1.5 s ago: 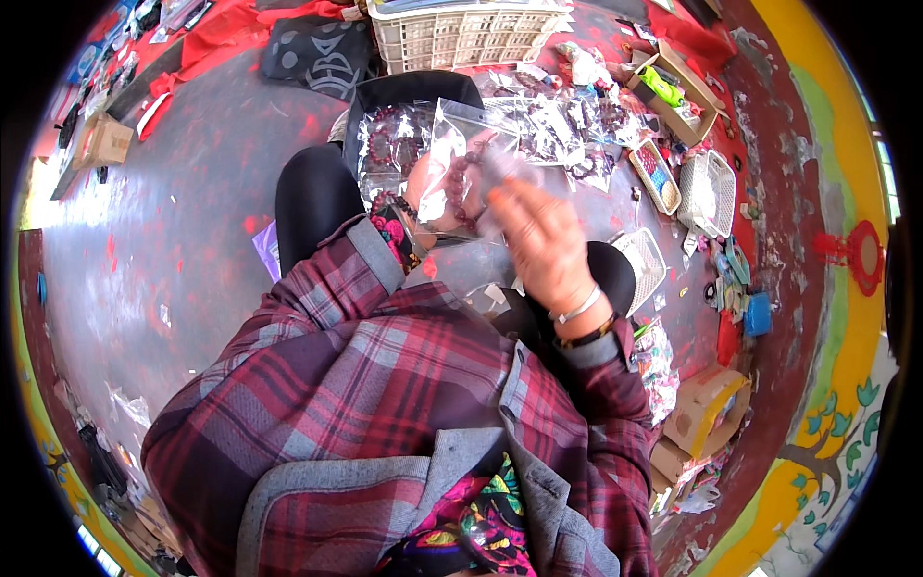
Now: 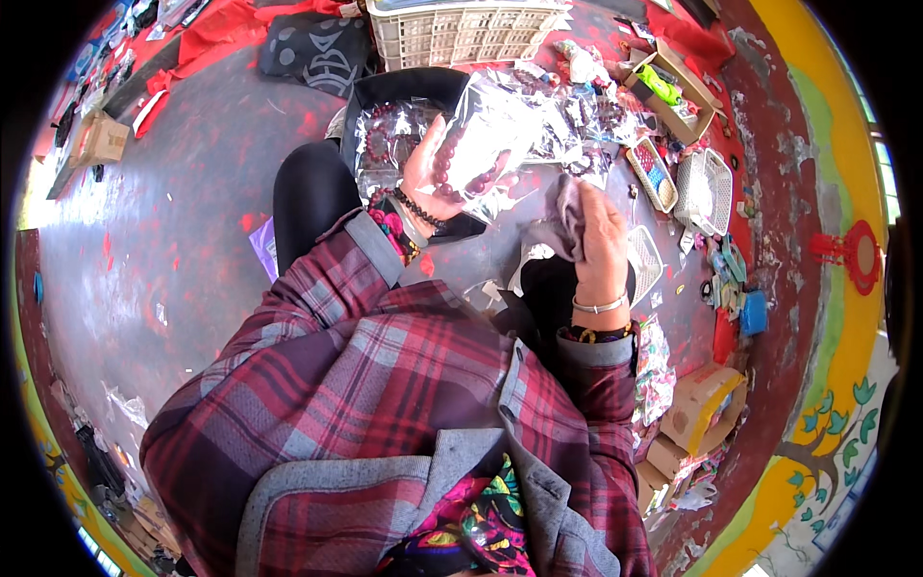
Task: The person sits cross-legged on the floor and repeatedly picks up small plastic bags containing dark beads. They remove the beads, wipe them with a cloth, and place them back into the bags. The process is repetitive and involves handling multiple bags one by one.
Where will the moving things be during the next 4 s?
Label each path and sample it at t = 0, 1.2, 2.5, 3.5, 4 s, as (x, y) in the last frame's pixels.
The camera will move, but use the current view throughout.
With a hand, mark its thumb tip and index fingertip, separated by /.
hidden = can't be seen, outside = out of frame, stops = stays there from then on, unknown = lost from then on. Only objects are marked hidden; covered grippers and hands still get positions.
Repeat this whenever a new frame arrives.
mauve wiping cloth: (562, 219) (586, 166) (552, 170) (595, 214) (639, 204)
clear bag with dark red bead bracelet: (477, 144) (433, 127) (381, 143) hidden hidden
clear bag with dark red bead bracelet: hidden hidden (500, 94) (561, 115) (597, 100)
left hand: (440, 118)/(492, 118) (405, 107)/(428, 93) (393, 156)/(394, 158) (542, 143)/(554, 135) (545, 94)/(554, 101)
right hand: (580, 186)/(562, 183) (600, 163)/(598, 149) (569, 167)/(562, 149) (601, 224)/(603, 196) (666, 197)/(656, 179)

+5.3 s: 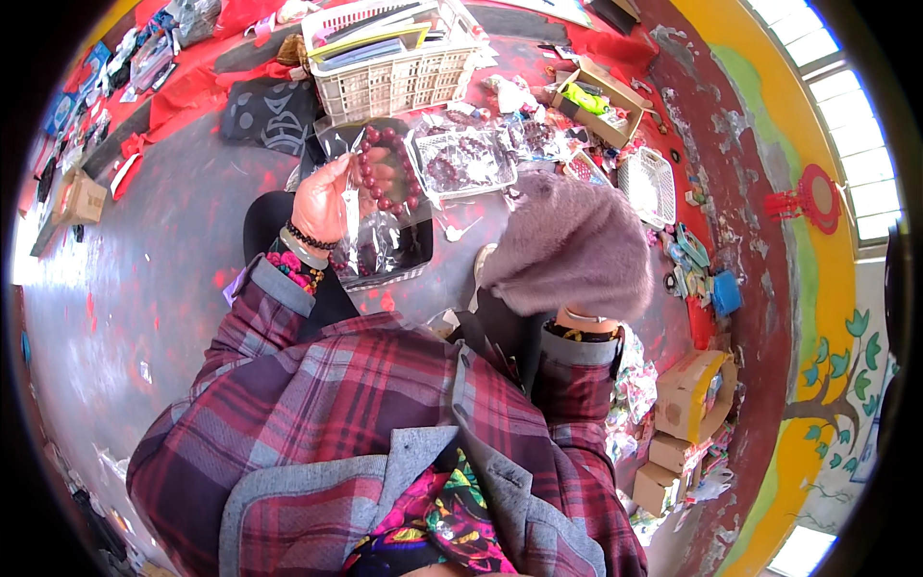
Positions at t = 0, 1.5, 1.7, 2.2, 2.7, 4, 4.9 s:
mauve wiping cloth: (568, 245) (461, 224) (480, 217) (476, 225) (476, 229) (552, 179) (494, 171)
clear bag with dark red bead bracelet: (384, 170) (431, 210) (442, 197) (447, 172) (470, 180) (334, 137) (330, 159)
left hand: (339, 155)/(380, 154) (427, 175)/(483, 192) (425, 168)/(482, 189) (424, 162)/(453, 144) (463, 182)/(454, 136) (294, 130)/(340, 119) (334, 184)/(324, 167)
right hand: (537, 228)/(543, 176) (461, 192)/(469, 160) (488, 175)/(470, 168) (488, 190)/(466, 168) (449, 205)/(454, 180) (590, 173)/(570, 152) (533, 158)/(512, 150)

